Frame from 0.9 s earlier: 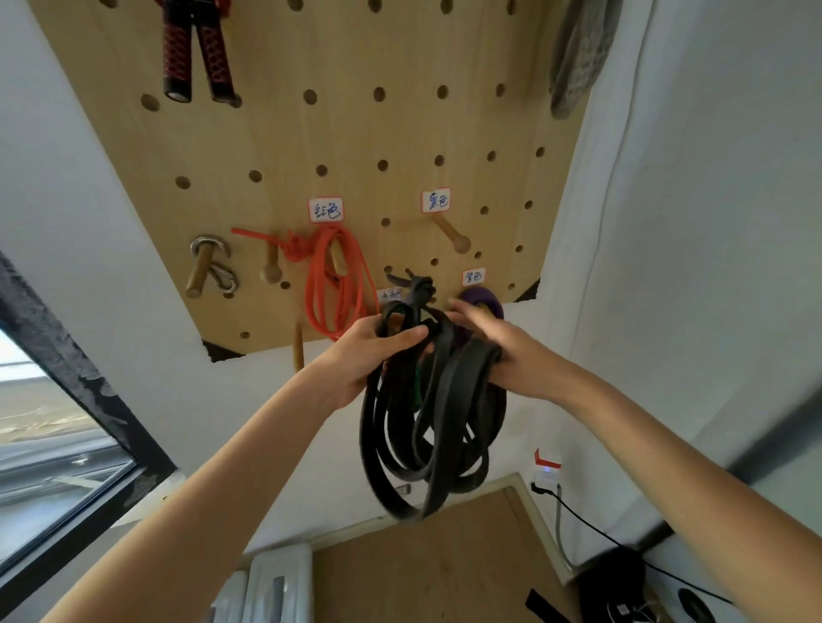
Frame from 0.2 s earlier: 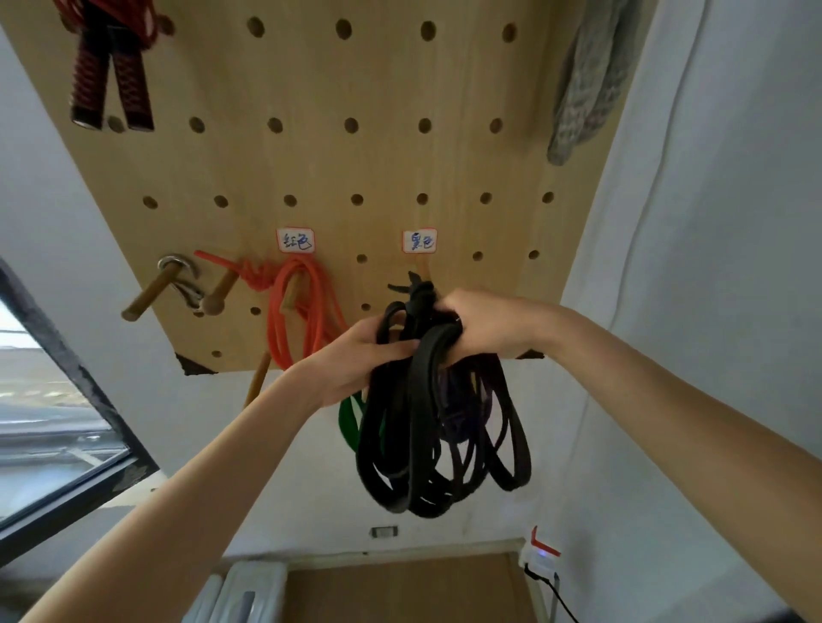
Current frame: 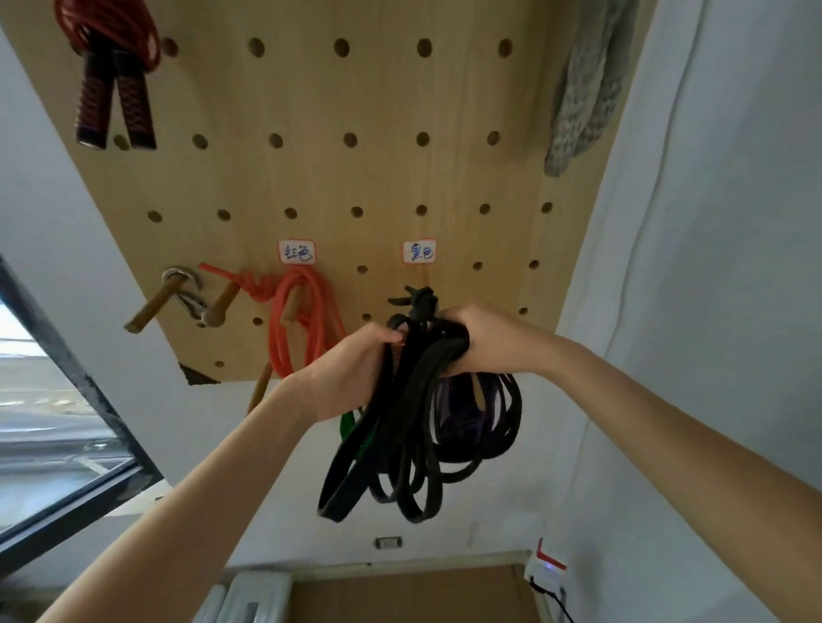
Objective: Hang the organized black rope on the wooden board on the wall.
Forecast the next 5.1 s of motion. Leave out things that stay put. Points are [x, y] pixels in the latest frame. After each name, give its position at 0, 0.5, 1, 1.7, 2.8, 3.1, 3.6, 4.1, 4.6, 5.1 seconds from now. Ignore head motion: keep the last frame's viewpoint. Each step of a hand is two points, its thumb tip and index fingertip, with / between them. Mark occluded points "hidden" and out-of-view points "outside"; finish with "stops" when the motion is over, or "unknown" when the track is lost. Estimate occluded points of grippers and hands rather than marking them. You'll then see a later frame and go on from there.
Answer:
coiled black rope: [414, 398] [393, 343] [416, 319] [409, 338] [374, 340] [374, 348] [391, 345] [419, 341] [407, 340] [394, 336]
left hand: [419, 342]/[440, 346] [404, 314]/[399, 292] [416, 295]/[410, 279] [392, 301]/[409, 291] [365, 283]/[385, 282] [360, 280]/[382, 281] [406, 292]/[418, 286] [416, 301]/[402, 290] [397, 297]/[392, 304] [405, 294]/[411, 275]
right hand: [428, 374]/[431, 355] [427, 299]/[420, 266] [433, 287]/[441, 269] [427, 284]/[431, 275] [397, 308]/[381, 269] [387, 307]/[372, 258] [417, 277]/[410, 260] [440, 297]/[428, 284] [428, 296]/[421, 277] [404, 308]/[398, 265]

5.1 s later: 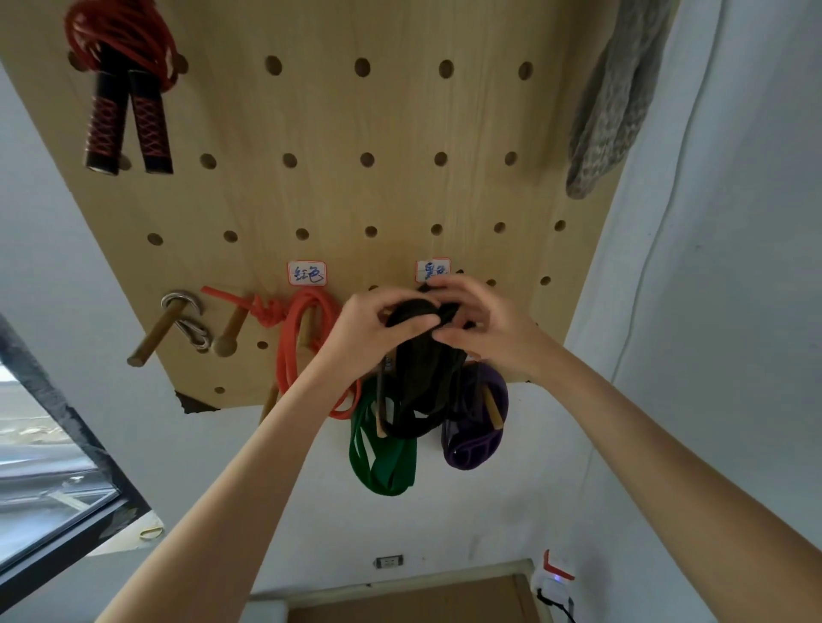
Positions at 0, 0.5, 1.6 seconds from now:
coiled black rope: [421, 362] [438, 357] [429, 353]
left hand: [432, 319]/[437, 299] [442, 319]/[436, 308] [411, 388]/[399, 367]
right hand: [431, 333]/[422, 289] [463, 317]/[461, 304] [468, 315]/[478, 294]

